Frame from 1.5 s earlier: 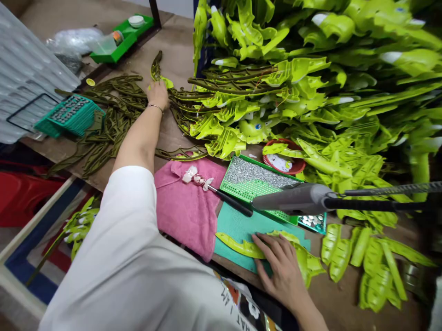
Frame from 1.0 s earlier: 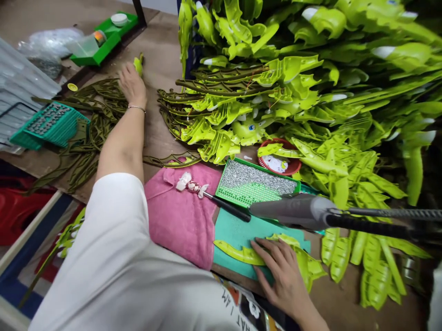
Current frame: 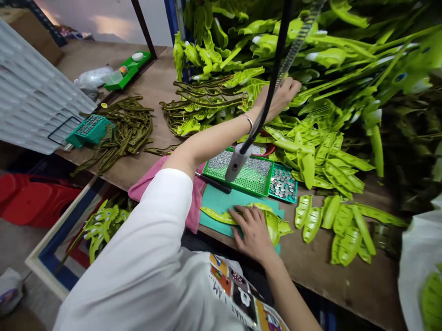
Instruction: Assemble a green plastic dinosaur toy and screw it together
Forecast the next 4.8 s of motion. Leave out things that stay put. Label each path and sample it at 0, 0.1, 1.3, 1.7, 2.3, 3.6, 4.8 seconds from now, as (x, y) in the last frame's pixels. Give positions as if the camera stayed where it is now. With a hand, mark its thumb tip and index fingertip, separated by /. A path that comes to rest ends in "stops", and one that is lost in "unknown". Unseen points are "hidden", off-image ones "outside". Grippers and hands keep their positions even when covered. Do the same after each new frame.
green dinosaur half shell, hollow side up: (269, 223) (269, 223) (269, 223) (258, 223) (260, 217) (264, 215) (253, 216)
long dark olive wing strip: hidden hidden hidden (103, 144) hidden (208, 205) (202, 198)
left hand: (282, 91)/(292, 89) (280, 94)/(289, 90) (140, 144)/(140, 141) (112, 126)/(110, 127) unknown
right hand: (235, 225)/(229, 211) (235, 225)/(230, 211) (235, 228)/(231, 211) (250, 223)/(247, 208) (257, 232)/(258, 228) (259, 228)/(255, 217) (270, 240)/(272, 219)

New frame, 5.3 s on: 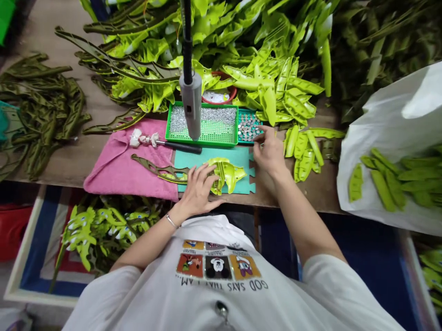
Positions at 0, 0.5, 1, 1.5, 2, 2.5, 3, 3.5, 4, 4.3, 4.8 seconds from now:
green dinosaur half shell, hollow side up: (223, 174) (219, 170) (213, 167) (220, 170) (221, 170) (214, 168) (215, 171) (214, 167) stops
long dark olive wing strip: (168, 172) (165, 171) (159, 172) (158, 168) (162, 169) (160, 173) (164, 177) (169, 176) (167, 176) stops
left hand: (223, 197)/(220, 179) (212, 187)/(201, 164) (199, 180)/(202, 167) (200, 175)/(204, 164) (201, 176)/(204, 165) (200, 180)/(205, 168) (205, 187)/(201, 175) (209, 187)/(208, 186) (210, 181)/(211, 167) (211, 179)/(210, 162) (207, 185)/(207, 169)

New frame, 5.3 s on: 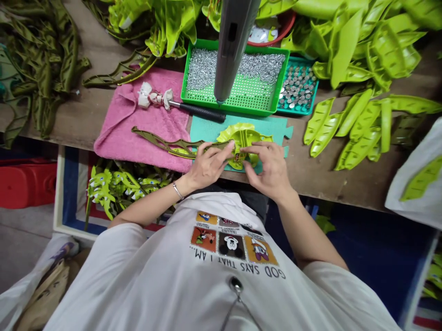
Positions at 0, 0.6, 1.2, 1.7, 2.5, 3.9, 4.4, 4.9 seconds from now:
left hand: (224, 161)/(235, 144) (226, 163)/(223, 140) (228, 156)/(226, 153) (231, 155)/(226, 155) (222, 163)/(233, 150) (223, 173)/(235, 166) stops
right hand: (246, 162)/(242, 151) (236, 159)/(237, 149) (238, 157)/(239, 153) (236, 157)/(238, 152) (236, 159)/(236, 153) (248, 170)/(248, 170) (246, 166)/(243, 168) (243, 163)/(254, 164)

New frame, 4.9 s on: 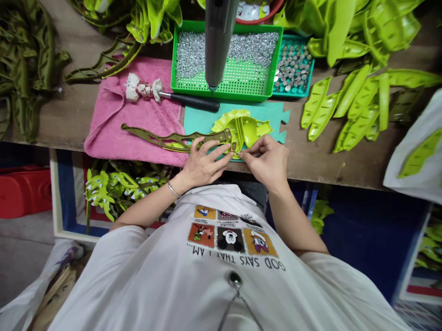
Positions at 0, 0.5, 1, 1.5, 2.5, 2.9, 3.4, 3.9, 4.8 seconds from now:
green dinosaur half shell, hollow side up: (240, 129) (239, 128) (236, 127) (238, 128) (240, 131) (250, 140) (243, 136) (242, 136) (237, 143)
long dark olive wing strip: (174, 141) (174, 140) (172, 139) (172, 140) (173, 137) (174, 135) (176, 134) (175, 135) (160, 131)
green dinosaur head shell with blue eye: hidden hidden hidden outside (328, 54) (269, 124) (269, 117) (269, 118) (239, 133)
left hand: (222, 167)/(233, 156) (225, 164)/(234, 155) (231, 163)/(239, 150) (235, 160)/(240, 150) (231, 166)/(240, 151) (228, 167)/(239, 152) (228, 165)/(240, 152) (231, 169)/(240, 152) (213, 148)/(208, 130)
right hand: (240, 153)/(252, 152) (241, 153)/(251, 153) (242, 150)/(248, 151) outside unknown

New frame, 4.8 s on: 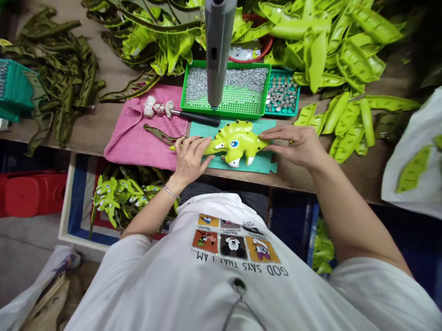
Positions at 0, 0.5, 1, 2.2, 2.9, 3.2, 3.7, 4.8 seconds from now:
long dark olive wing strip: (169, 140) (170, 141) (174, 140) (167, 130) (183, 138) (185, 138) (182, 139) (167, 138)
green dinosaur head shell with blue eye: (237, 143) (238, 144) (238, 144) (241, 132) (243, 143) (247, 145) (242, 149) (223, 142)
left hand: (214, 156)/(211, 141) (216, 153)/(213, 142) (219, 153)/(218, 143) (172, 135)/(177, 121) (187, 152)/(185, 124) (240, 170)/(236, 127) (241, 172)/(241, 128) (221, 161)/(224, 125)
right hand: (263, 146)/(259, 140) (263, 146)/(259, 141) (254, 144)/(256, 139) (182, 137)/(180, 128) (224, 153)/(208, 145) (366, 121)/(359, 110) unknown

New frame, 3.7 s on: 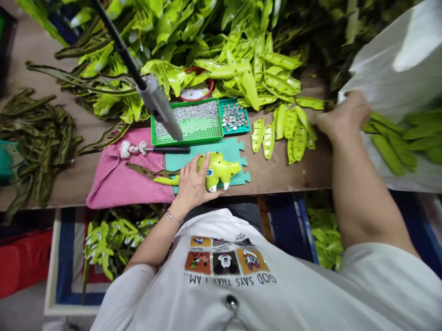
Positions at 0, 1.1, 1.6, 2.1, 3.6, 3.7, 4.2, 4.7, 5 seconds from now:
long dark olive wing strip: (159, 174) (145, 176) (145, 176) (143, 178) (94, 177) (88, 185) (112, 177) (111, 180) (107, 176)
green dinosaur head shell with blue eye: (214, 170) (197, 167) (198, 167) (199, 168) (170, 185) (168, 190) (155, 179) (163, 182) (161, 183)
long dark olive wing strip: hidden hidden hidden (316, 49) (276, 161) (265, 168) (229, 161) (224, 166) (226, 171)
small dark olive cover plate: hidden (243, 149) (243, 149) (243, 149) (243, 149) (243, 149) (245, 145) (187, 187) (187, 188)
left hand: (220, 190)/(207, 153) (201, 184)/(192, 153) (202, 183)/(192, 154) (205, 186)/(192, 154) (177, 206)/(178, 178) (176, 205)/(183, 178) (164, 189)/(161, 176) (173, 192)/(168, 178) (181, 192)/(174, 183)

